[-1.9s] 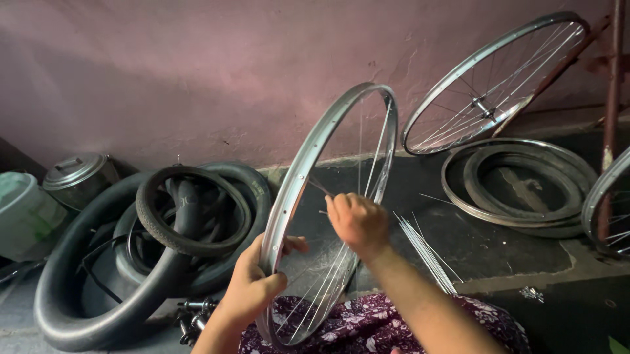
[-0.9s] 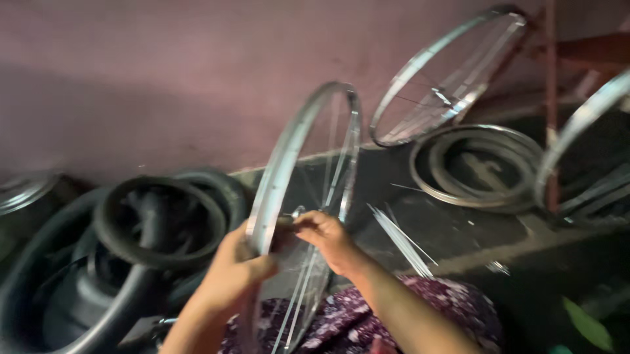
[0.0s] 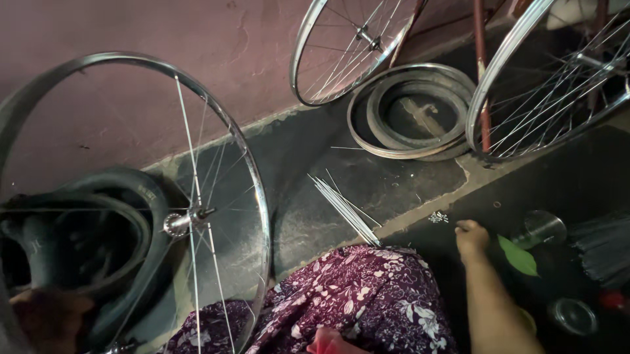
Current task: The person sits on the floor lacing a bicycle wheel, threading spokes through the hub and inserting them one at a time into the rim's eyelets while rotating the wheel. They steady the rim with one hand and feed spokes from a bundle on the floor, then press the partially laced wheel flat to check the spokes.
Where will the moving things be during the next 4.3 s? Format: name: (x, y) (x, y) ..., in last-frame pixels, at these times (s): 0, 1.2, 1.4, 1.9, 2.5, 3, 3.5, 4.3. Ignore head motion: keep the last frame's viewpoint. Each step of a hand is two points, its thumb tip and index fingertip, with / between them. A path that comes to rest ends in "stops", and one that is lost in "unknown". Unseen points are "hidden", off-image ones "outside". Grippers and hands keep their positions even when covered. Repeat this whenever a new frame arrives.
partially laced silver bicycle wheel: (157, 218) (165, 210) (163, 213) (205, 213) (224, 211) (224, 212) (195, 236) (174, 249)
small metal spoke nipple: hidden hidden hidden hidden hidden hidden (319, 281) (190, 268)
left hand: (103, 311)/(87, 277) (99, 299)/(105, 263) (108, 312)/(118, 273) (245, 270)/(232, 252) (233, 253)/(248, 250) (232, 247)/(248, 255) (228, 242)/(241, 244) (217, 244)/(235, 228)
right hand: (449, 216)/(452, 210) (457, 206)/(462, 204) (454, 228)/(458, 222) (294, 352)/(297, 346) (296, 329)/(293, 321) (301, 335)/(295, 325) (319, 283)/(317, 270) (202, 265)/(195, 256)

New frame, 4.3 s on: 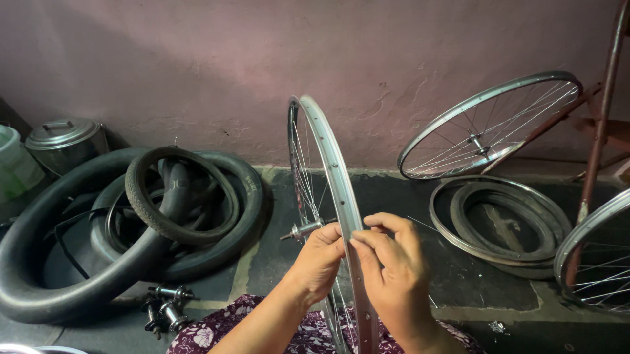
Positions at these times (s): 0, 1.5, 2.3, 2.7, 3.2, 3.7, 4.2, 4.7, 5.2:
partially laced silver bicycle wheel: (330, 224) (328, 225) (328, 225) (330, 224) (329, 224) (329, 225) (312, 212) (306, 203) (307, 207)
left hand: (350, 237)/(361, 233) (346, 241)/(357, 234) (344, 240)/(356, 241) (348, 240)/(357, 243) (346, 247)/(355, 243) (346, 248)/(356, 248) (316, 246)/(309, 208) (253, 213)/(267, 178) (258, 229)/(271, 193)
right hand: (359, 242)/(362, 232) (367, 266)/(356, 239) (336, 334)/(376, 290) (333, 329)/(359, 289) (377, 296)/(354, 285) (375, 298)/(353, 285) (288, 322)/(294, 282) (321, 263)/(315, 239) (301, 249)/(292, 239)

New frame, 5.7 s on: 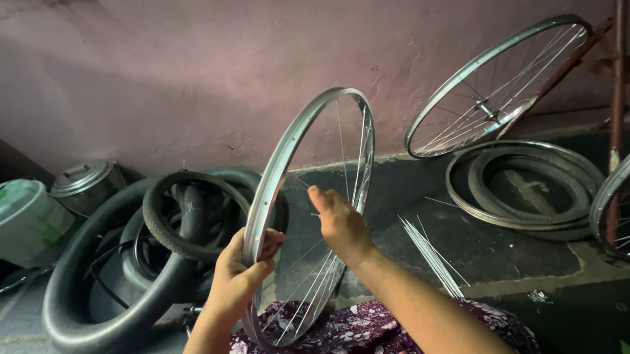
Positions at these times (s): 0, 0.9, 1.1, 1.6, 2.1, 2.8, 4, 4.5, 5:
partially laced silver bicycle wheel: (312, 216) (313, 215) (318, 215) (309, 222) (286, 212) (300, 211) (347, 221) (346, 220) (339, 225)
left hand: (269, 265)/(272, 231) (285, 303)/(281, 274) (302, 309)/(289, 282) (277, 285)/(287, 250) (241, 243)/(249, 249) (264, 276)/(264, 243) (363, 251)/(371, 255) (362, 252)/(368, 256) (357, 248)/(366, 249)
right hand: (321, 210)/(309, 192) (318, 200)/(313, 195) (318, 212)/(312, 207) (345, 264)/(338, 249) (547, 310)/(550, 301) (544, 294)/(546, 294) (353, 343)/(349, 332) (373, 325)/(369, 316) (389, 270)/(385, 257)

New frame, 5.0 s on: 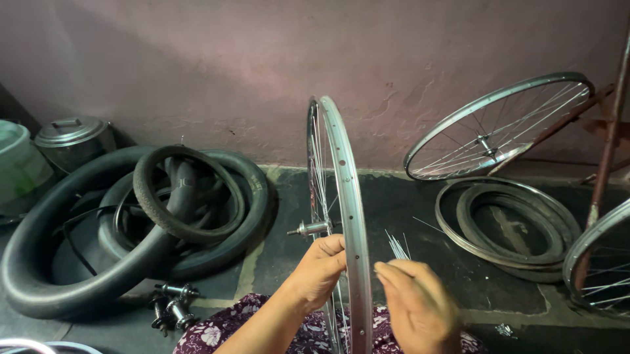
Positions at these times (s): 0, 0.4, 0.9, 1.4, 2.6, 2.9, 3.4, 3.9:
small metal spoke nipple: (375, 269) (358, 250) (357, 255) hidden hidden hidden hidden hidden
right hand: (383, 278)/(382, 265) (364, 266)/(360, 249) (359, 264)/(359, 252) (361, 274)/(358, 258) (330, 336)/(377, 294) (329, 335)/(374, 298) stops

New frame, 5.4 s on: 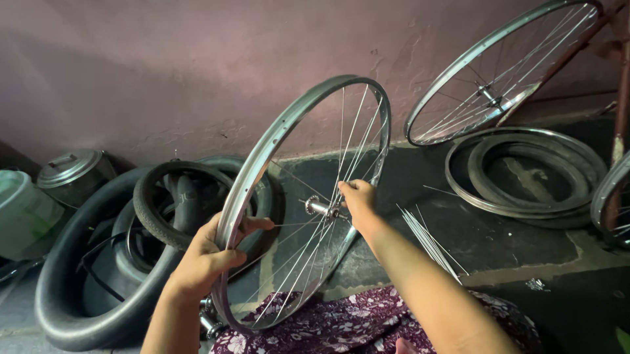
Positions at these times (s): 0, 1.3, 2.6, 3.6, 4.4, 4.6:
partially laced silver bicycle wheel: (307, 205) (307, 208) (296, 207) (286, 196) (308, 206) (334, 205)
left hand: (238, 259)/(253, 211) (258, 274)/(265, 232) (254, 293)/(262, 260) (247, 236)/(253, 233) (285, 281)/(290, 245) (360, 269)/(356, 244)
right hand: (336, 176)/(338, 183) (313, 196)/(323, 198) (398, 252)/(394, 238) (551, 285)/(552, 283) (482, 289)/(465, 289) (368, 332)/(362, 333)

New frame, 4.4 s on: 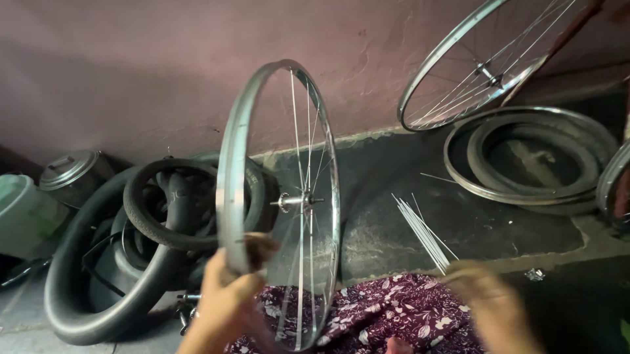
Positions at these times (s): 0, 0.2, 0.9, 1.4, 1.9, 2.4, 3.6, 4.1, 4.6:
partially laced silver bicycle wheel: (282, 204) (306, 202) (322, 208) (333, 207) (311, 214) (301, 218) (302, 216) (304, 215) (313, 212)
small metal spoke nipple: hidden hidden hidden hidden (415, 279) (330, 248) (339, 250) hidden hidden
left hand: (257, 281)/(265, 243) (334, 268)/(330, 241) (351, 257)/(353, 259) (348, 260)/(358, 263) (345, 248)/(355, 245) (339, 244)/(350, 237) (343, 247)/(350, 239) (339, 248)/(352, 242) (336, 252)/(348, 240)
right hand: (472, 282)/(455, 282) (352, 328)/(345, 329) (356, 322)/(350, 318) (356, 324)/(351, 317) (420, 286)/(417, 276) (339, 256)/(333, 244) (343, 269)/(339, 255) (363, 282)/(347, 257) (353, 318)/(389, 269)

